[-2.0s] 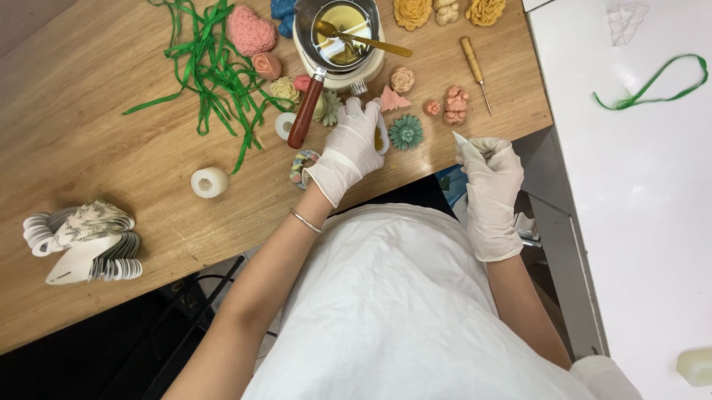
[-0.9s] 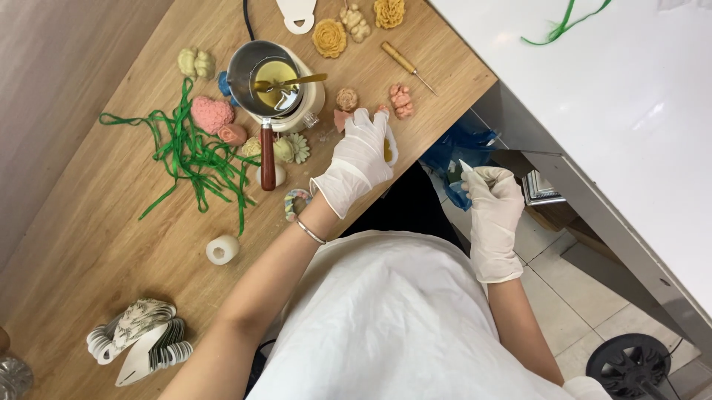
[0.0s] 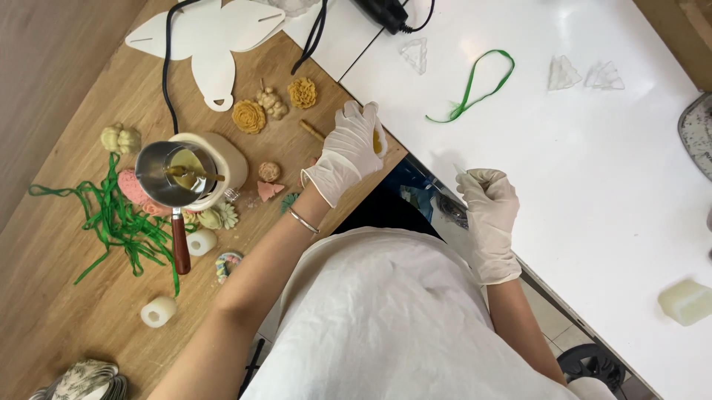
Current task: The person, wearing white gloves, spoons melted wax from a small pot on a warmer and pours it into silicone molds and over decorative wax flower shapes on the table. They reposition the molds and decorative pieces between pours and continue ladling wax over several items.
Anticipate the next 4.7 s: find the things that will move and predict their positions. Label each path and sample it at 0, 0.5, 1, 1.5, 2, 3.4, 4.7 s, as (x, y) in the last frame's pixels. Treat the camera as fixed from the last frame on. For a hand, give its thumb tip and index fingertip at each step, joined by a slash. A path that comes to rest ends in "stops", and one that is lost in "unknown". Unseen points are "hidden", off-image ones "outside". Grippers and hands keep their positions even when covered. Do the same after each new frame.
silicone mold filled with yellow wax: (377, 139) (398, 110) (395, 103) (392, 75) stops
small white pointed scraper piece: (458, 170) (476, 152) (477, 152) (462, 147) (326, 188) hidden (292, 161)
left hand: (376, 158)/(369, 112) (391, 131)/(392, 80) (391, 126)/(388, 71) (382, 143)/(346, 68) (291, 248)/(279, 240) (261, 281)/(257, 274) (275, 276)/(273, 271)
right hand: (465, 176)/(468, 177) (479, 159)/(482, 161) (479, 160)/(484, 162) (466, 154)/(472, 156) (333, 191)/(336, 187) (302, 169)/(302, 169) (293, 159)/(300, 160)

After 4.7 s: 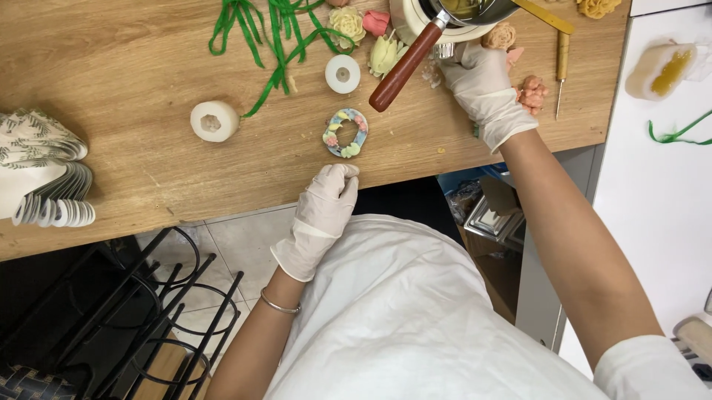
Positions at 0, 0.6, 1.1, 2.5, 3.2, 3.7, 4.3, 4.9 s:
small white pointed scraper piece: (441, 64) (433, 96) (439, 75) (434, 99) outside outside (529, 8) (420, 67)
left hand: (354, 181)/(353, 173) (403, 156)/(396, 129) (422, 152)/(396, 97) (431, 154)/(417, 86) outside outside outside (419, 164)/(387, 101)
right hand: (443, 62)/(451, 71) (439, 97)/(446, 96) (441, 77)/(450, 79) (432, 103)/(433, 112) outside outside (523, 3)/(529, 18) (426, 72)/(434, 71)

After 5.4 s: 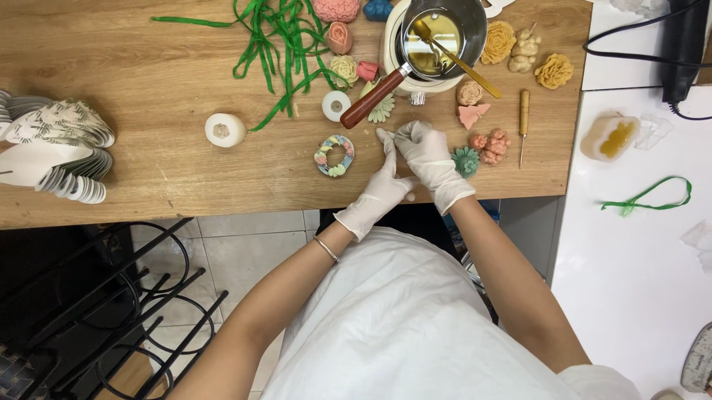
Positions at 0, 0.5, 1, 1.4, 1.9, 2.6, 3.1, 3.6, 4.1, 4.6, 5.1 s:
small white pointed scraper piece: (390, 134) (458, 46) outside (486, 3) outside (408, 135) stops
long gold spoon: (457, 61) (457, 61) (457, 61) (457, 61) (457, 61) (457, 61) outside (487, 15) (493, 27) (491, 45) (497, 46)
left hand: (417, 181)/(378, 133) (438, 91)/(436, 27) (454, 11)/outside (433, 30)/outside (437, 16)/outside (449, 6)/outside outside (433, 28)/outside (424, 26)/outside (443, 35)/outside (443, 24)/outside
right hand: (396, 138)/(402, 133) (474, 47)/(478, 46) (461, 5)/(469, 3) (511, 1)/(513, 3) (516, 1)/(516, 14) (465, 78)/(479, 80) outside (512, 6)/(501, 16) (525, 15)/(505, 29) (507, 45)/(494, 53) (517, 38)/(500, 47)

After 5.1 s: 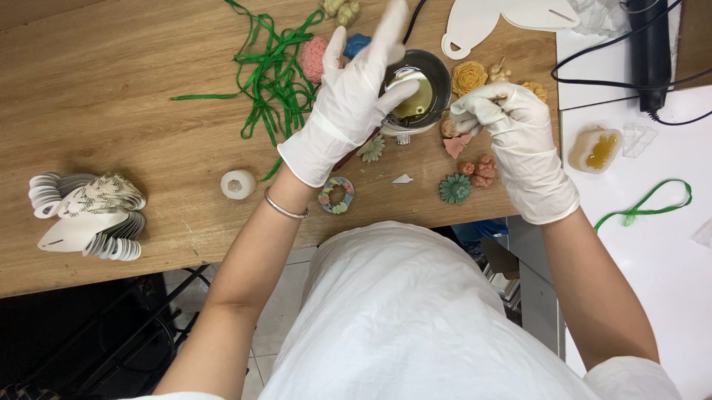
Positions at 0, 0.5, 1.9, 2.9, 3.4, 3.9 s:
long gold spoon: (454, 112) (458, 107) (478, 111) (546, 142) (574, 173) (587, 131)
short wax-soaked wick: hidden hidden hidden (494, 121) (523, 160) (523, 146)
left hand: (413, 93)/(395, 9) (405, 147)/(412, 108) (426, 132)/(432, 74) (322, 116)/(283, 67) (324, 120)/(341, 130) (290, 145)/(283, 108)
right hand: (473, 101)/(463, 107) (492, 91)/(478, 96) (526, 98)/(513, 99) (600, 152)/(579, 153) (608, 176)/(590, 176) (636, 134)/(611, 124)

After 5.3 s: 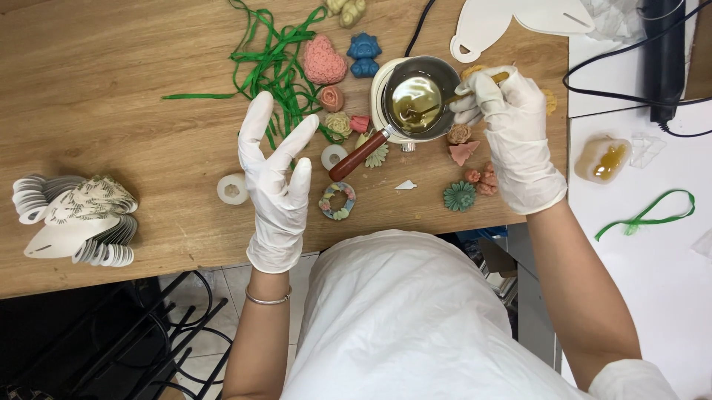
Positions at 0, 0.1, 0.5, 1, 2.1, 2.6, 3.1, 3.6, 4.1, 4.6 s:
long gold spoon: (456, 98) (456, 99) (462, 106) (473, 114) (487, 124) (552, 146) (693, 237) (657, 171) (473, 123) (467, 114)
left hand: (313, 158)/(311, 120) (313, 157)/(311, 121) (333, 152)/(327, 117) (404, 159)/(407, 123) (416, 151)/(413, 138) (439, 153)/(435, 140) (551, 173)/(541, 168) (519, 205)/(501, 199) (409, 221)/(403, 234) (410, 213)/(404, 189)
right hand: (481, 75)/(468, 86) (480, 78)/(467, 88) (491, 83)/(477, 93) (510, 92)/(492, 101) (526, 101)/(503, 110) (615, 138)/(591, 140) outside outside/(708, 180) (499, 111)/(486, 116) (500, 100)/(484, 108)

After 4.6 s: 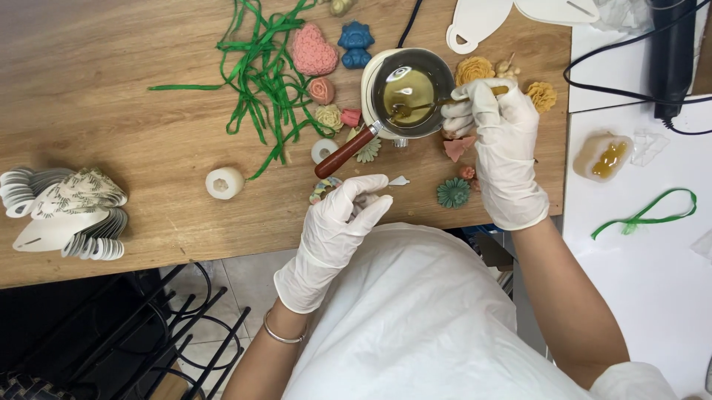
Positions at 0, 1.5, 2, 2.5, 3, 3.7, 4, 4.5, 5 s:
long gold spoon: (447, 101) (452, 116) (462, 124) (489, 133) (547, 165) (597, 267) (604, 291) (572, 278) (604, 281)
left hand: (387, 207)/(381, 182) (365, 172)/(360, 154) (392, 141)/(393, 118) (422, 138)/(416, 118) (402, 183)/(400, 165) (408, 224)/(414, 207) (375, 242)/(381, 225) (343, 286)/(341, 276) (329, 292)/(326, 283)
right hand: (481, 85)/(466, 95) (477, 104)/(464, 109) (495, 110)/(478, 118) (540, 119)/(516, 125) (606, 164)/(578, 165) (643, 288)/(627, 276) (651, 328)/(632, 321) (618, 310)/(600, 301) (615, 287)/(601, 305)

